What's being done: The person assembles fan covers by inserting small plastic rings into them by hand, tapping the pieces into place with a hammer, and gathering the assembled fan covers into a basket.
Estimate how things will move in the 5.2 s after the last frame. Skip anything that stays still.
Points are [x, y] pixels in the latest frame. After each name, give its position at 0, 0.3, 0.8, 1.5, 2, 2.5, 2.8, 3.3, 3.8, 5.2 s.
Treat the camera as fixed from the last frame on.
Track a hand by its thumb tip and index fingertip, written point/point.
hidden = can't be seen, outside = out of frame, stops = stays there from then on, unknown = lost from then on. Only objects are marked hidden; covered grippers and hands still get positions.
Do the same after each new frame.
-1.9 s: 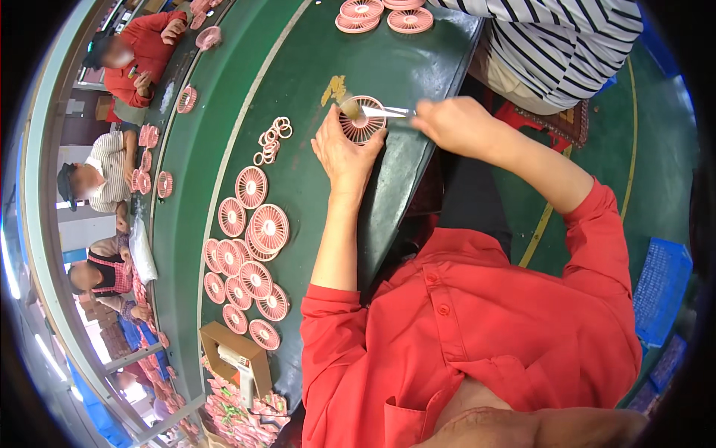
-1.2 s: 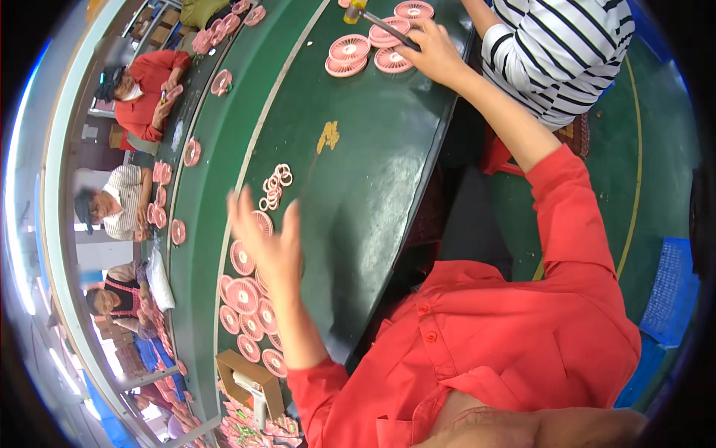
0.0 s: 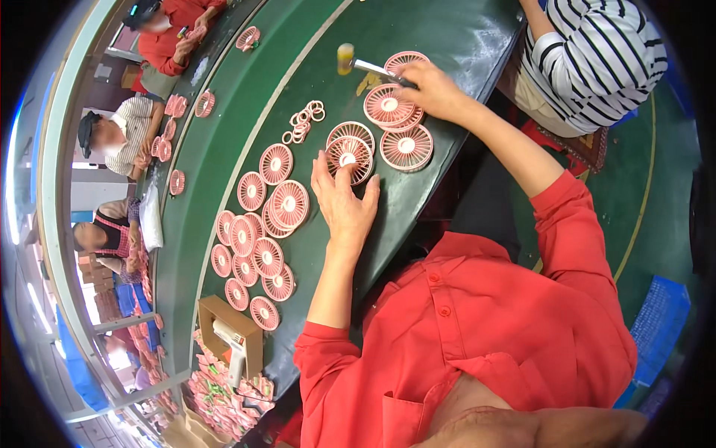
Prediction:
yellow-headed hammer: [389, 75] [414, 102] [394, 203] [398, 197] [410, 164] [396, 197] [402, 197] [439, 123] [422, 165] [451, 120]
pink fan cover: [348, 160] [350, 165] [361, 217] [341, 233] [304, 263] stops
pink fan cover: [350, 139] [348, 157] [348, 157] [348, 157] [351, 162] [357, 200] [357, 199] [272, 251] stops
pink fan cover: [406, 147] [405, 146] [405, 146] [405, 146] [405, 146] [405, 146] [405, 146] [405, 146] [368, 183] [260, 241]
left hand: [374, 179]/[352, 165] [370, 182]/[342, 169] [381, 236]/[326, 199] [351, 249]/[308, 220] [376, 177]/[333, 147] [380, 215]/[324, 179] [379, 214]/[327, 179] [404, 188]/[365, 156] [388, 204]/[344, 163] [408, 119]/[366, 80]
right hand: [399, 94]/[399, 79] [434, 125]/[442, 119] [413, 215]/[418, 198] [419, 210]/[429, 198] [433, 179]/[444, 174] [414, 205]/[428, 195] [419, 205]/[432, 197] [455, 146]/[467, 154] [440, 180]/[455, 175] [467, 143]/[474, 152]

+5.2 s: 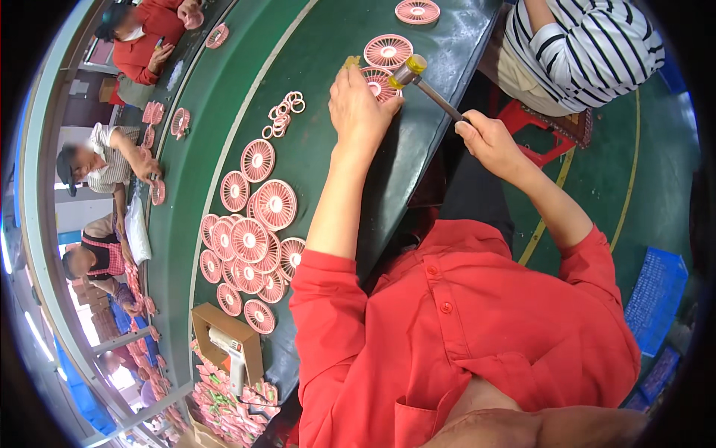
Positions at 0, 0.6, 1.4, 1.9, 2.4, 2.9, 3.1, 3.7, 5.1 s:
yellow-headed hammer: [441, 102] [400, 160] [434, 108] [425, 98] [438, 76] [437, 56] [432, 26] [427, 31] [375, 80]
pink fan cover: [377, 87] [361, 169] [240, 236] stops
pink fan cover: [384, 100] [384, 100] [384, 100] [381, 93] [333, 147] [320, 214] stops
pink fan cover: [388, 53] [388, 53] [388, 53] [388, 53] [388, 53] [390, 51] [389, 50] [392, 51] [275, 205]
left hand: [397, 102]/[352, 65] [383, 185]/[319, 152] [373, 162]/[307, 127] [406, 115]/[353, 80] [355, 154]/[315, 119] [410, 61]/[365, 35] [408, 65]/[363, 41] [415, 65]/[369, 41] [374, 171]/[317, 139]
right hand: [459, 124]/[466, 134] [417, 175]/[425, 161] [451, 127]/[465, 131] [437, 109]/[452, 106] [453, 93]/[465, 98] [447, 65]/[462, 70] [446, 47]/[458, 52] [439, 53]/[452, 54] [381, 90]/[390, 92]

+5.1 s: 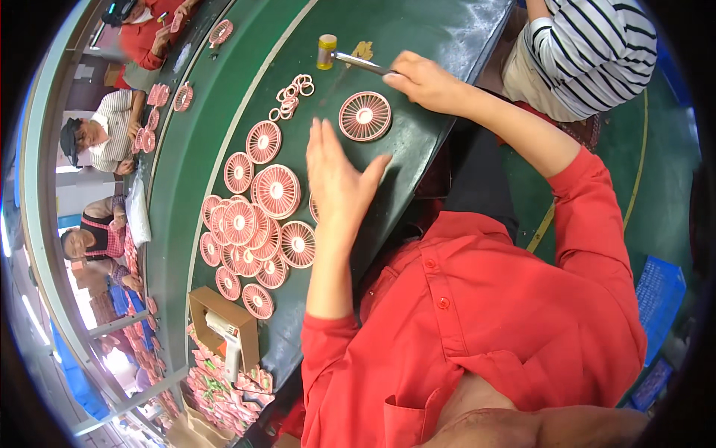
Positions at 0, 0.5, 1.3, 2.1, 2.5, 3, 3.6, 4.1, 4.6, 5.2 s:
yellow-headed hammer: [378, 69] [405, 102] [396, 79] [387, 93] stops
pink fan cover: [298, 244] [298, 244] [298, 244] [298, 244] [301, 246] [285, 246] [213, 193] hidden hidden hidden
pink fan cover: [238, 222] [238, 222] [238, 222] [238, 222] [235, 230] [222, 229] [181, 174] hidden hidden hidden
pink fan cover: [318, 207] [318, 207] [318, 207] [332, 198] [308, 204] [290, 208] [224, 171] hidden hidden hidden
pink fan cover: [276, 190] [276, 190] [276, 190] [276, 190] [269, 203] [247, 199] [207, 153] hidden hidden hidden
pink fan cover: [365, 116] [367, 116] [363, 118] [251, 202] [242, 215] [221, 218] [183, 172] [161, 182] [146, 208] [146, 208]
pink fan cover: [264, 142] [264, 142] [264, 142] [264, 142] [264, 142] [264, 142] [264, 142] [264, 142] [224, 170] [144, 234]
pink fan cover: [238, 172] [238, 172] [238, 172] [238, 172] [238, 172] [238, 172] [209, 133] [172, 147] [154, 184] [154, 184]
pink fan cover: [210, 249] [210, 249] [210, 249] [210, 249] [210, 249] [210, 249] [173, 222] [148, 221] [139, 252] [139, 252]
pink fan cover: [257, 300] [257, 300] [257, 300] [252, 299] [245, 281] [231, 269] hidden hidden hidden hidden
pink fan cover: [271, 270] [271, 270] [271, 270] [271, 270] [264, 261] [253, 252] hidden hidden hidden hidden
pink fan cover: hidden hidden hidden hidden hidden hidden [166, 252] [161, 272] stops
left hand: [377, 159]/[319, 126] [389, 128]/[330, 100] [381, 129]/[332, 95] [305, 290]/[245, 285] [290, 267]/[238, 261] [274, 259]/[225, 262] [203, 204]/[187, 213] [196, 193]/[177, 199] [196, 197]/[181, 203] [195, 202]/[174, 208]
right hand: [384, 80]/[393, 82] [422, 113]/[439, 107] [401, 94]/[415, 99] [367, 216]/[304, 169] [331, 224]/[272, 191] [311, 243]/[258, 205] [226, 190]/[199, 170] [206, 140]/[196, 125] [273, 163]/[240, 151] [229, 179]/[212, 154]

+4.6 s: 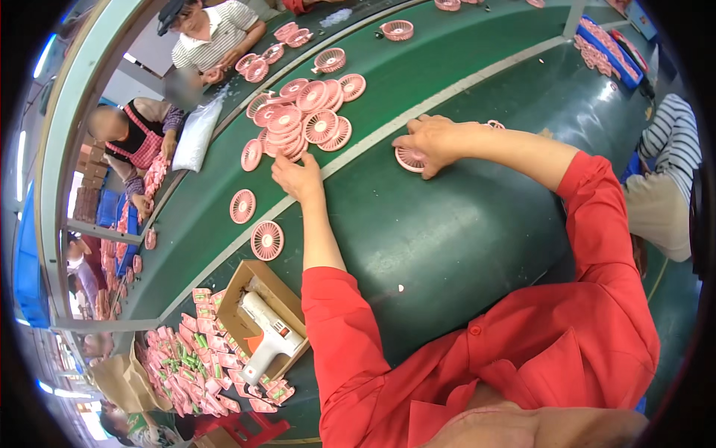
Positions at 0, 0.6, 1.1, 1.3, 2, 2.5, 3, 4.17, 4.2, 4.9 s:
pink fan cover: [413, 156] [292, 156] [292, 156] [292, 156] [292, 156] [285, 140] [275, 125] hidden hidden hidden
pink fan cover: [266, 240] [266, 240] [254, 220] [239, 186] hidden hidden hidden hidden hidden hidden
pink fan cover: [242, 206] [242, 206] [242, 206] [242, 206] [215, 171] [213, 171] [213, 171] hidden hidden hidden
left hand: [301, 155]/[277, 151] [301, 161]/[275, 151] [274, 200]/[255, 210] [234, 177]/[218, 188] [235, 146]/[228, 156] [299, 149]/[255, 153] [293, 133]/[257, 132] [608, 247]/[642, 225] [617, 263]/[651, 245] unknown
right hand: [427, 176]/[394, 144] [358, 161]/[355, 125] [365, 166]/[354, 144] [359, 169]/[349, 145] [366, 170]/[358, 142] [365, 166]/[358, 144] [365, 167]/[360, 147] [347, 74]/[345, 65] [319, 104]/[319, 95] [415, 201]/[415, 196]

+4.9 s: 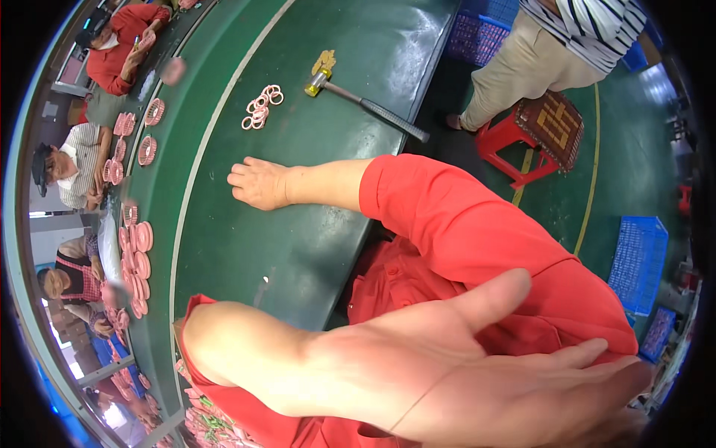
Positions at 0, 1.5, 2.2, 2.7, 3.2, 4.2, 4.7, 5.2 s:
pair of pink fan covers: hidden hidden [239, 44] [280, 174] stops
pair of pink fan covers: hidden hidden hidden hidden hidden [233, 234] [227, 230] [216, 218]
small pink ring: hidden hidden hidden hidden hidden [275, 95] [285, 115] [324, 126]
left hand: [485, 257]/[590, 355] [227, 43]/[215, 45] [233, 39]/[226, 28] [285, 90]/[270, 73] outside [221, 212]/[216, 209] [260, 226]/[223, 212] [241, 229]/[240, 223]
right hand: [246, 201]/[246, 196] [347, 67]/[344, 53] [358, 64]/[361, 63] [363, 68]/[364, 64] [364, 67]/[362, 64] [280, 102]/[279, 86] [292, 120]/[281, 111] [330, 131]/[331, 126]

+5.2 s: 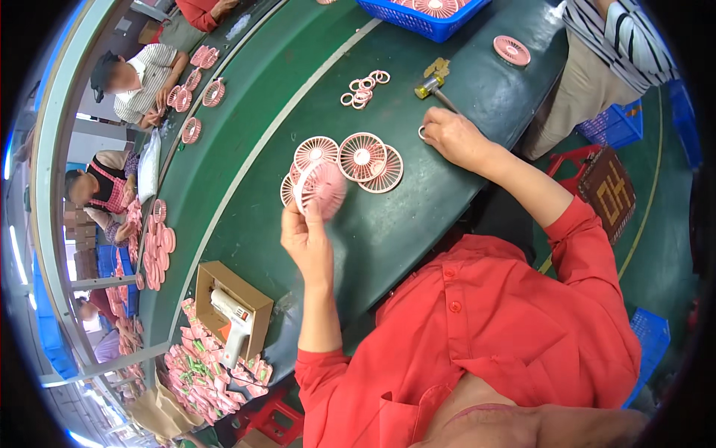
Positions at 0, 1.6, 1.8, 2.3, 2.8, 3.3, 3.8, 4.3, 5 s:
pink fan cover: [321, 188] [395, 185] [389, 185] [373, 199] [344, 205] [248, 223] [254, 234] stops
pink fan cover: [317, 155] [317, 155] [317, 155] [317, 155] [317, 155] [317, 155] [315, 157] [320, 156] [388, 202]
small pink ring: [424, 132] [397, 185] [394, 185] [374, 198] [348, 204] hidden hidden hidden hidden
small pink ring: hidden hidden hidden hidden [377, 76] [375, 77] [379, 94] [410, 134] [419, 176]
left hand: [315, 201]/[316, 194] [397, 200]/[391, 183] [395, 202]/[391, 187] [372, 199]/[370, 203] [344, 205]/[344, 211] [258, 230]/[250, 225] [326, 176]/[306, 163] [317, 156]/[298, 145] [368, 198]/[369, 197]
right hand: [428, 139]/[431, 135] [405, 194]/[400, 179] [401, 194]/[393, 178] [384, 209]/[377, 194] [357, 214]/[352, 204] [373, 92]/[373, 62] [383, 97]/[378, 90] [418, 142]/[413, 134] [426, 153]/[423, 134]

